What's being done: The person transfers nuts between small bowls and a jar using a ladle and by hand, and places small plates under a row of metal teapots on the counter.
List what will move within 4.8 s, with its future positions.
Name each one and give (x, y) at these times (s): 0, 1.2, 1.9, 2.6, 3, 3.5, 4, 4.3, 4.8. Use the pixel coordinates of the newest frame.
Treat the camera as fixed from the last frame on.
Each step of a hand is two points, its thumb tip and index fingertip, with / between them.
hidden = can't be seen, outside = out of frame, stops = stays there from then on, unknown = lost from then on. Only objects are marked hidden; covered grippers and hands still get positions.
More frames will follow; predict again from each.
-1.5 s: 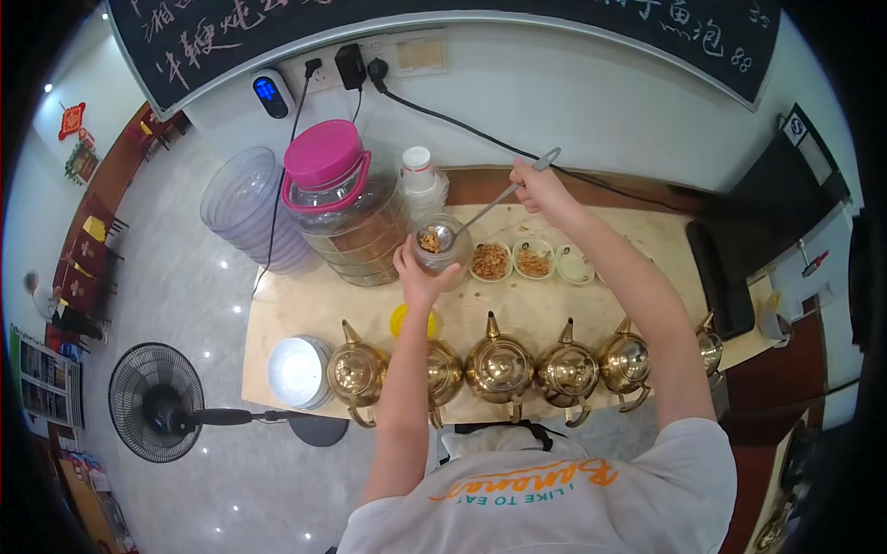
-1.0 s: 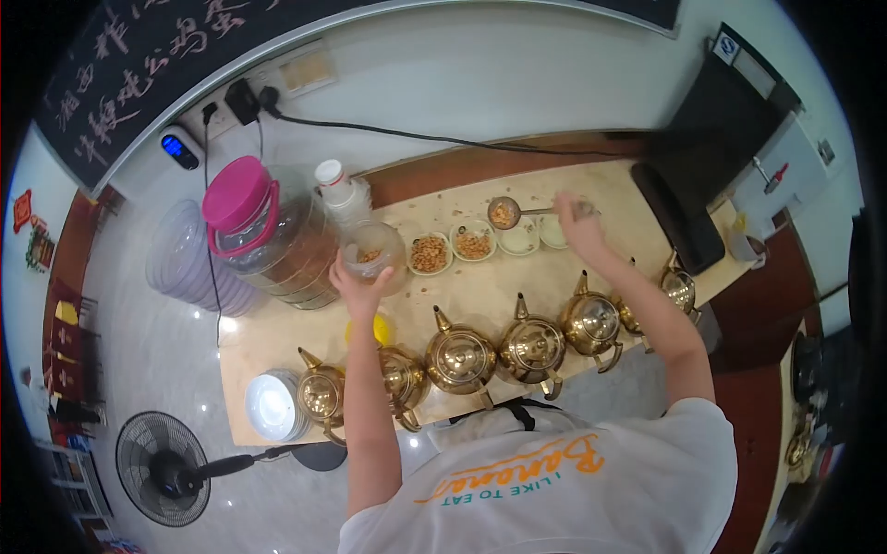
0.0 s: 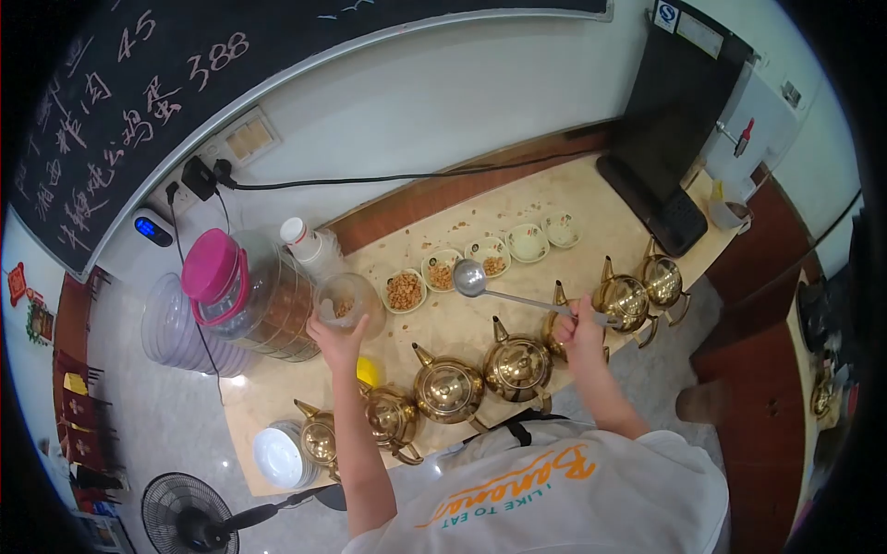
long metal ladle: (524, 301) (539, 308) (549, 300) (458, 322) (398, 343) (384, 320) (401, 288) (415, 278) (451, 269)
clear plastic jar with orange label: (349, 306) (357, 319) (333, 321) (360, 322) (374, 327) (377, 327) (376, 319) stops
left hand: (366, 320)/(311, 306) (370, 333)/(328, 308) (366, 338)/(293, 319) (392, 336)/(338, 316) (398, 342)/(352, 319) (408, 339)/(358, 317) (405, 333)/(355, 311) stops
right hand: (585, 294)/(574, 313) (615, 314)/(601, 332) (620, 304)/(606, 321) (523, 359)/(528, 356) (420, 377)/(426, 362) (369, 304)/(387, 312) (402, 252)/(416, 268) (428, 225)/(440, 245) (477, 212)/(489, 234)

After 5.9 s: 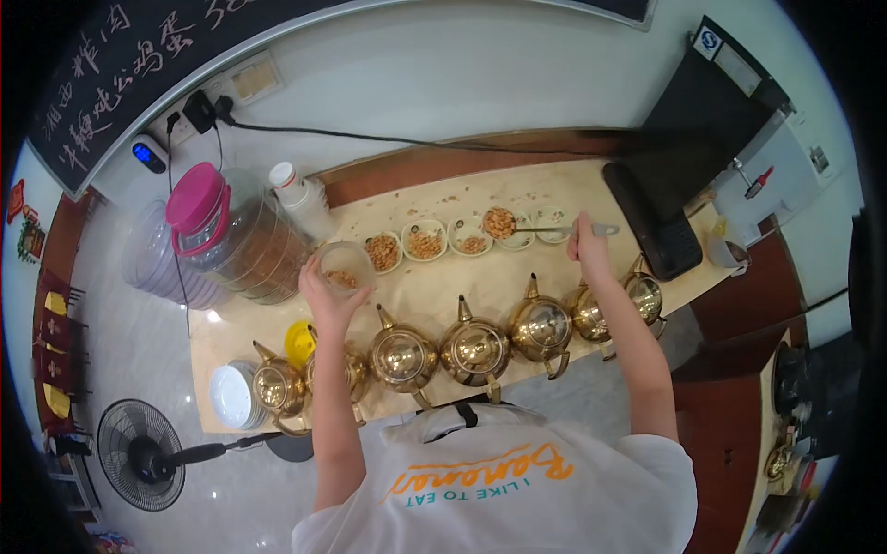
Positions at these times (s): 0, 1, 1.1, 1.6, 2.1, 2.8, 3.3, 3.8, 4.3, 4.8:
long metal ladle: (545, 230) (536, 245) (539, 242) (469, 276) (387, 322) (388, 353) (371, 325) (370, 286) (383, 259) (473, 234)
clear plastic jar with orange label: (342, 271) (341, 273) (340, 274) (342, 279) (339, 287) (294, 285) (331, 292) (337, 297) (330, 287) (340, 282)
left hand: (364, 288)/(318, 259) (362, 290)/(316, 263) (363, 292)/(317, 263) (366, 301)/(318, 268) (364, 309)/(314, 277) (327, 304)/(256, 288) (362, 318)/(312, 286) (381, 321)/(344, 282) (360, 306)/(308, 276) (365, 299)/(315, 272)
right hand: (580, 212)/(576, 229) (539, 294)/(542, 287) (544, 292)/(544, 286) (503, 327)/(508, 325) (409, 365)/(418, 351) (434, 430)/(452, 414) (403, 365)/(408, 360) (356, 272)/(370, 285) (414, 211)/(421, 234) (514, 207)/(514, 225)

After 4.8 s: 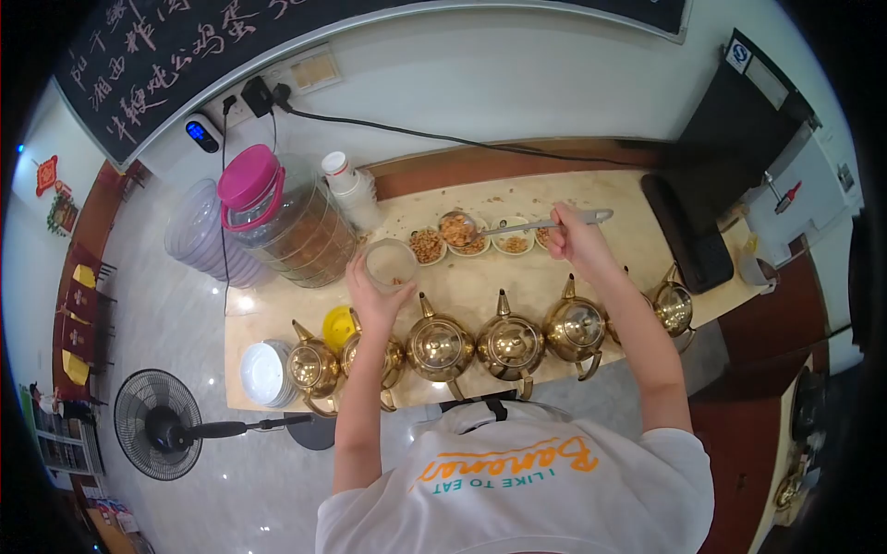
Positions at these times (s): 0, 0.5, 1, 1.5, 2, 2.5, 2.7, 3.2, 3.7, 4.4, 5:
long metal ladle: (520, 227) (543, 245) (538, 246) (544, 251) (604, 261) (668, 325) (683, 310) (705, 231) (719, 225) (725, 241) (753, 286)
clear plastic jar with orange label: (388, 266) (388, 264) (391, 268) (386, 273) (389, 265) (465, 246) (483, 250) (501, 244) (506, 255) (508, 225) (585, 199)
left hand: (410, 285)/(365, 255) (406, 281)/(363, 251) (411, 286)/(367, 257) (410, 292)/(365, 261) (416, 296)/(372, 258) (473, 279)/(446, 221) (492, 283)/(465, 225) (514, 260)/(474, 227) (526, 282)/(468, 242) (523, 260)/(474, 213) (584, 232)/(605, 187)
right hand: (559, 204)/(558, 221) (547, 252)/(546, 258) (549, 297)/(545, 287) (567, 266)/(562, 277) (633, 282)/(623, 293) (684, 354)/(670, 361) (701, 350)/(688, 355) (729, 259)/(722, 268) (746, 250)/(737, 257) (755, 269)/(743, 277) (774, 322)/(764, 326)

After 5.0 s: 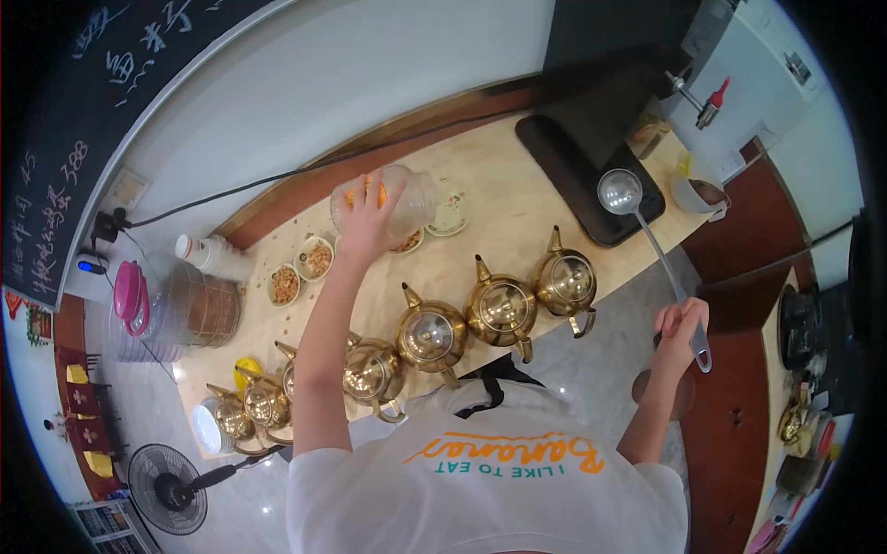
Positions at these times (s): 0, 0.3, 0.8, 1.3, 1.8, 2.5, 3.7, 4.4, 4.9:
long metal ladle: (660, 255) (671, 267) (667, 266) (670, 268) (665, 266) (657, 260) (549, 215) (237, 295) (227, 308)
clear plastic jar with orange label: (385, 204) (397, 198) (410, 189) (428, 186) (430, 182) (420, 185) (315, 264) (219, 316) (230, 312)
left hand: (400, 238)/(404, 181) (403, 225)/(435, 194) (429, 219)/(456, 202) (458, 222)/(470, 209) (461, 218)/(472, 203) (453, 218)/(475, 199) (348, 294)/(277, 275) (229, 352)/(180, 331) (236, 342)/(196, 322)
right hand: (701, 305)/(684, 311) (707, 315)/(689, 321) (705, 312)/(688, 318) (707, 311)/(689, 319) (702, 307)/(685, 316) (694, 299)/(678, 309) (606, 227)/(596, 243) (249, 338)/(263, 343) (204, 303)/(214, 311)

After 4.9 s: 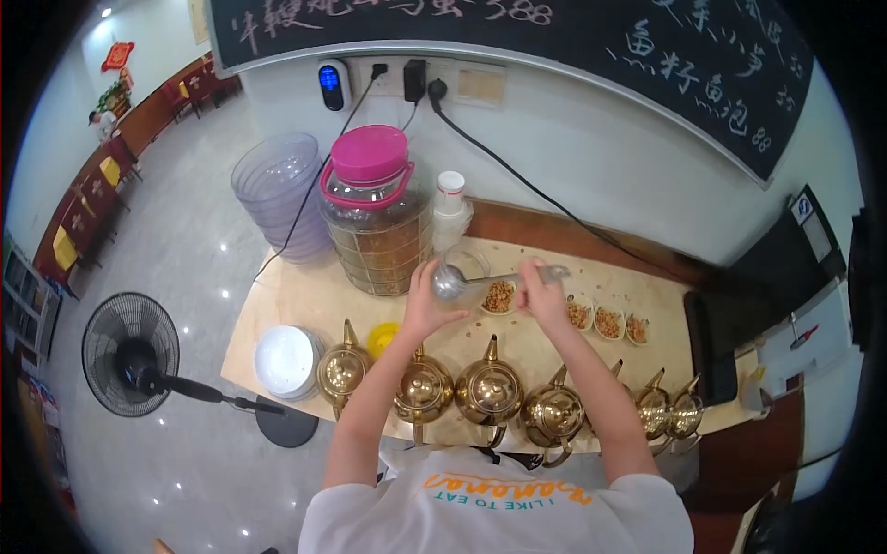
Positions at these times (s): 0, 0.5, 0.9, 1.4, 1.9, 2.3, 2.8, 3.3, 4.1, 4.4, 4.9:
long metal ladle: (493, 278) (471, 272) stops
left hand: (464, 313)/(437, 260) (457, 316)/(424, 266) (460, 317)/(419, 269) (423, 314)/(405, 274) (437, 515)/(465, 498) (448, 533)/(457, 507) (318, 373)/(312, 361) (393, 330)/(393, 319) (382, 308)/(375, 303) (370, 304)/(364, 294) (270, 369)/(251, 359)
right hand: (525, 261)/(516, 275) (537, 302)/(547, 264) (544, 317)/(535, 276) (541, 305)/(555, 268) (581, 387)/(592, 356) (562, 385)/(573, 354) (566, 390)/(578, 360) (595, 410)/(612, 383) (590, 402)/(603, 375) (592, 405)/(601, 378) (534, 389)/(537, 359)

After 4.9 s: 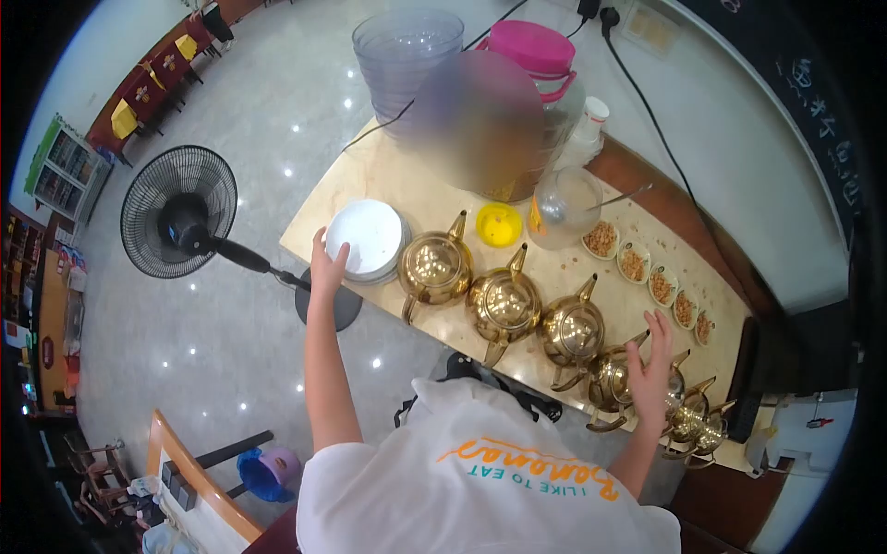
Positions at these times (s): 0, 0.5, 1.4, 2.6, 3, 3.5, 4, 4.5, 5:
gold metal teapot: (435, 267) (435, 267) (435, 267) (437, 262) (434, 262) (351, 238) (392, 275) (427, 289) (440, 264)
small white plate: (363, 237) (363, 237) (363, 237) (363, 237) (366, 236) (369, 264) (373, 300) (424, 300) hidden
left hand: (346, 244)/(324, 230) (345, 246)/(329, 242) (353, 252)/(329, 243) (337, 224)/(335, 212) (336, 222)/(341, 207) (327, 243)/(325, 225) (349, 289)/(353, 263) (398, 311)/(394, 293) (403, 286)/(408, 277)
right hand: (636, 345)/(650, 316) (637, 381)/(652, 355) (587, 460)/(604, 445) (395, 300)/(406, 297) (400, 290)/(395, 317) (332, 284)/(338, 310) (373, 320)/(372, 346) (410, 315)/(409, 345) (421, 315)/(445, 297)

